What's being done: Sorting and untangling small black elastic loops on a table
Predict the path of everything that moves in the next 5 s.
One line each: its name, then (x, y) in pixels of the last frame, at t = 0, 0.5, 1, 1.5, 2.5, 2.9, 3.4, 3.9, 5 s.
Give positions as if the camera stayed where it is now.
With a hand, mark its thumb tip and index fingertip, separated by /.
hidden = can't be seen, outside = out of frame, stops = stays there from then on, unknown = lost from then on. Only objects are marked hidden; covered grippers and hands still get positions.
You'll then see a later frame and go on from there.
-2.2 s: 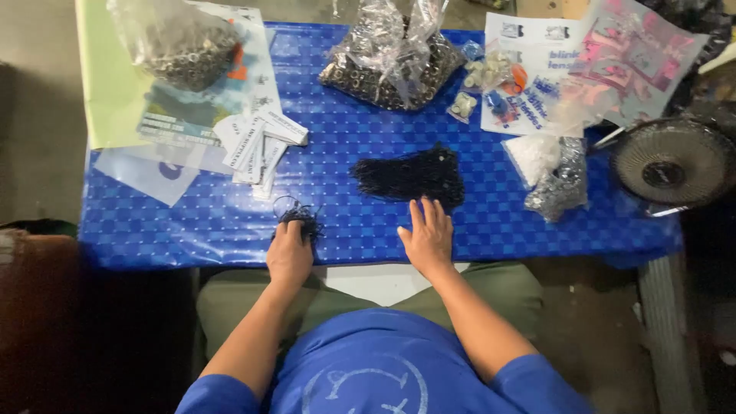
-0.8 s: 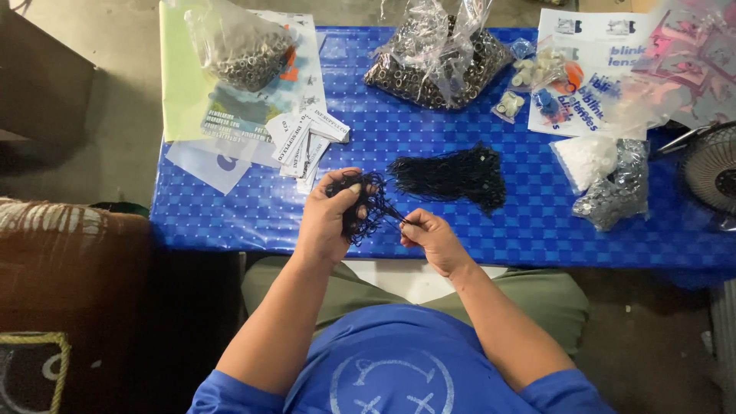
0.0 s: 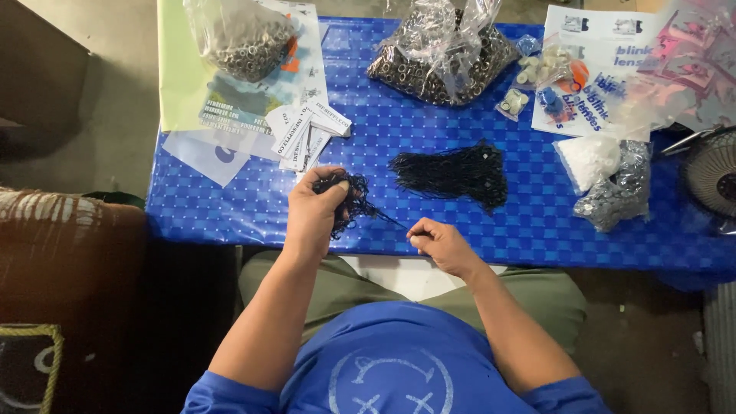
tangled clump of black elastic loops: (345, 198) (340, 202) (315, 194) (330, 210) (337, 212) (336, 212) (333, 209) (333, 209) (376, 210)
single black elastic strand: (390, 219) (406, 213) (419, 220) (420, 221) (434, 207) (433, 205) (434, 199) hidden hidden
left hand: (346, 185)/(343, 175) (337, 194)/(332, 182) (313, 184)/(306, 173) (334, 221)/(334, 212) (345, 229)/(341, 215) (344, 229)/(340, 216) (344, 231)/(339, 216) (342, 229)/(337, 215) (378, 203)/(380, 186)
right hand: (414, 242)/(411, 238) (440, 224)/(439, 222) (466, 224)/(467, 224) (462, 226)/(469, 214) (438, 246)/(454, 220) (448, 232)/(462, 210) (399, 228)/(407, 200) (448, 230)/(467, 208) (383, 236)/(387, 193)

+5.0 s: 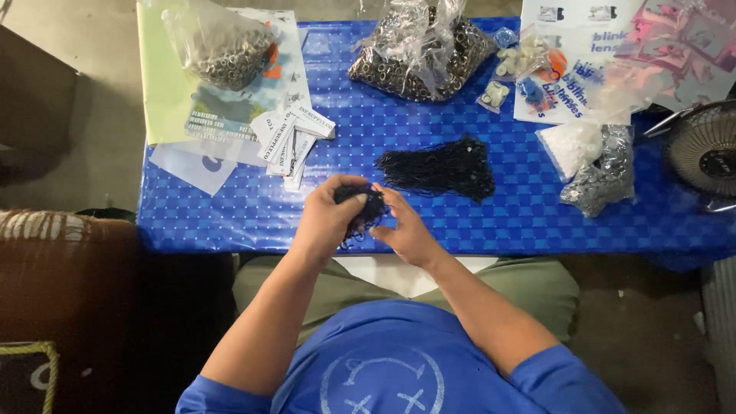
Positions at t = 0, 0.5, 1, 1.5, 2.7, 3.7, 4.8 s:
tangled clump of black elastic loops: (361, 207) (340, 186) (315, 187) (298, 196) (328, 210) (323, 203) (333, 213)
single black elastic strand: hidden (384, 207) (398, 203) (410, 206) (373, 213) (393, 187) (391, 229)
left hand: (362, 200)/(364, 183) (329, 169)/(327, 155) (299, 166)/(295, 157) (280, 179)/(274, 172) (375, 227)/(369, 198) (311, 195)/(315, 190) (354, 234)/(351, 224)
right hand: (373, 234)/(374, 191) (396, 222)/(391, 223) (433, 218)/(426, 215) (456, 218)/(446, 212) (385, 219)/(374, 212) (437, 177)/(430, 170) (424, 237)/(416, 232)

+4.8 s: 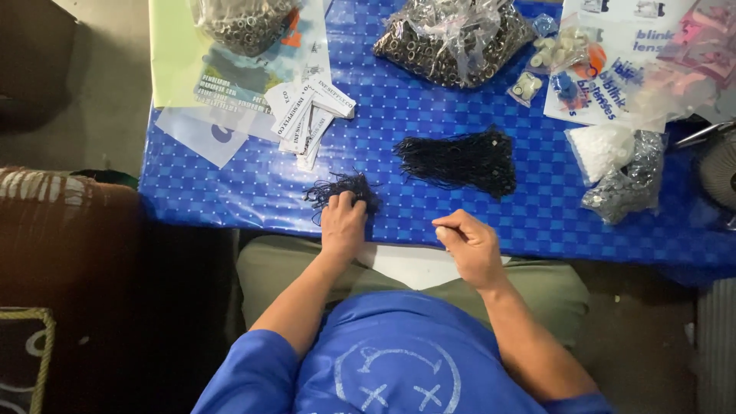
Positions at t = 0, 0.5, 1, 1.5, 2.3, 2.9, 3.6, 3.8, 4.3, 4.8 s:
single black elastic strand: (405, 219) (430, 193) (466, 182) (438, 202) (441, 202) (446, 201) (449, 194) hidden hidden hidden
left hand: (362, 218)/(361, 208) (340, 203)/(345, 199) (323, 209)/(328, 182) (419, 218)/(421, 215) (401, 196)/(394, 197) (425, 228)/(415, 198) (390, 215)/(371, 174) (347, 208)/(344, 199) (337, 177)/(339, 163) (333, 177)/(338, 158)
right hand: (440, 230)/(433, 224) (492, 186)/(487, 182) (486, 170)/(481, 164) (459, 195)/(455, 191) (484, 213)/(485, 212) (474, 228)/(487, 213) (475, 226)/(494, 204) (473, 223)/(491, 201) (420, 226)/(422, 201) (363, 221)/(357, 183)

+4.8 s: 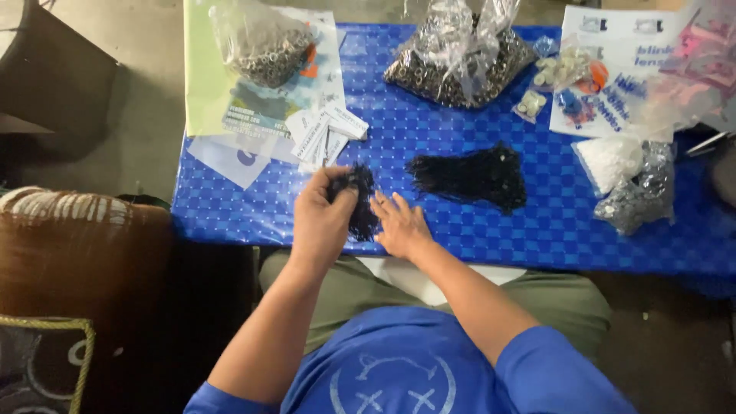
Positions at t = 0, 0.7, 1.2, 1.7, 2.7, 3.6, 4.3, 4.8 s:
tangled clump of black elastic loops: (355, 201) (341, 218) stops
single black elastic strand: hidden (407, 215) (407, 213) (406, 215) (427, 238) (440, 233) (462, 215) (462, 206)
left hand: (350, 192)/(354, 175) (387, 232)/(390, 214) (388, 238)/(387, 239) (398, 236)/(388, 239) (391, 235)/(388, 237) (404, 256)/(397, 231) (434, 241)/(418, 206) (434, 234)/(420, 199)
right hand: (379, 236)/(371, 200) (423, 273)/(414, 242) (422, 267)/(415, 238) (428, 241)/(420, 226) (462, 239)/(462, 233) (480, 258)/(484, 239) (492, 246)/(512, 228) (490, 239)/(514, 221)

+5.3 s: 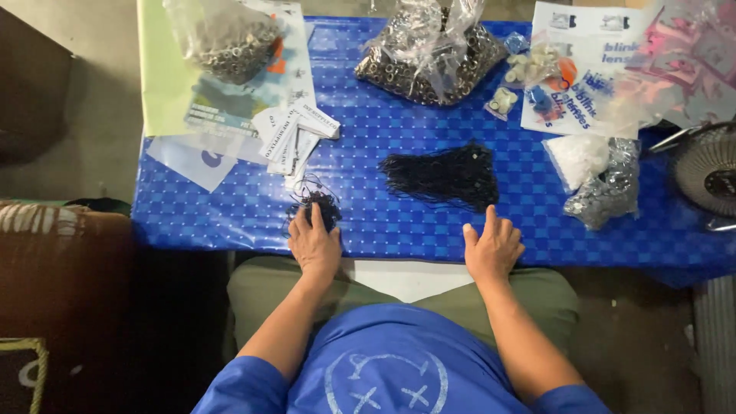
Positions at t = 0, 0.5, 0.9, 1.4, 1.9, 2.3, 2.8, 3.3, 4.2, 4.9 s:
tangled clump of black elastic loops: (316, 210) (326, 211) (328, 213) (325, 214) (322, 212) (317, 210) (296, 203) (267, 202) (321, 215) (320, 225)
single black elastic strand: hidden hidden hidden (358, 212) (361, 217) (372, 207) (385, 210) (419, 218) (411, 217) (407, 229)
left hand: (337, 233)/(315, 205) (323, 204)/(324, 195) (323, 199)/(333, 190) (332, 202)/(327, 195) (323, 213)/(323, 193) (310, 210)/(316, 183) (286, 204)/(289, 184) (252, 201)/(250, 179) (337, 225)/(324, 200) (390, 241)/(376, 195)
right hand: (467, 229)/(492, 211) (432, 237)/(437, 217) (362, 222)/(360, 197) (368, 215)/(365, 217) (373, 229)/(379, 223) (391, 213)/(385, 212) (418, 215)/(412, 210) (461, 231)/(458, 222) (450, 224)/(448, 216) (431, 237)/(422, 228)

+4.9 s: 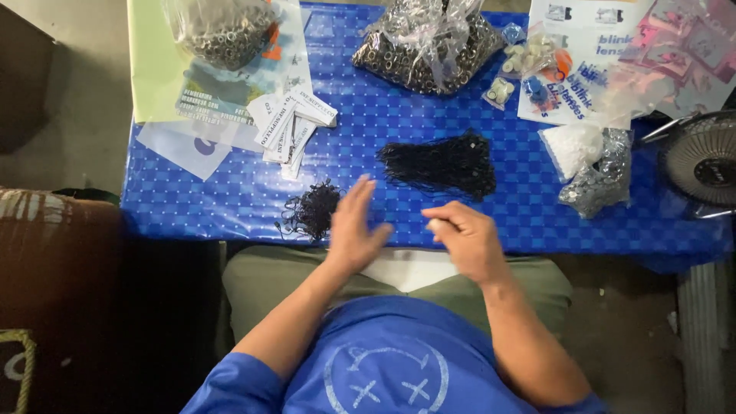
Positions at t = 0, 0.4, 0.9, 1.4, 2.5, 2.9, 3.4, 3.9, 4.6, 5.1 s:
tangled clump of black elastic loops: (313, 210) (313, 210) (313, 210) (313, 210) (313, 210) (313, 210) (319, 208) (342, 204) (315, 188) (292, 185)
single black elastic strand: (408, 215) (433, 217) (433, 207) (434, 209) (436, 206) (434, 198) hidden hidden hidden hidden
single black elastic strand: hidden hidden hidden hidden hidden hidden hidden hidden (373, 208) (396, 221)
left hand: (389, 228)/(375, 182) (390, 221)/(386, 221) (383, 210)/(383, 199) (408, 239)/(398, 211) (407, 238)/(396, 209) (408, 223)/(396, 192) (329, 225)/(323, 211) (332, 200)/(340, 179) (296, 177)/(298, 160) (280, 167)/(279, 154)
right hand: (433, 223)/(424, 214) (477, 215)/(477, 210) (487, 221)/(490, 212) (465, 227)/(475, 210) (462, 242)/(479, 221) (462, 230)/(481, 208) (463, 224)/(477, 206) (368, 230)/(369, 189) (396, 221)/(392, 225) (429, 222)/(427, 225)

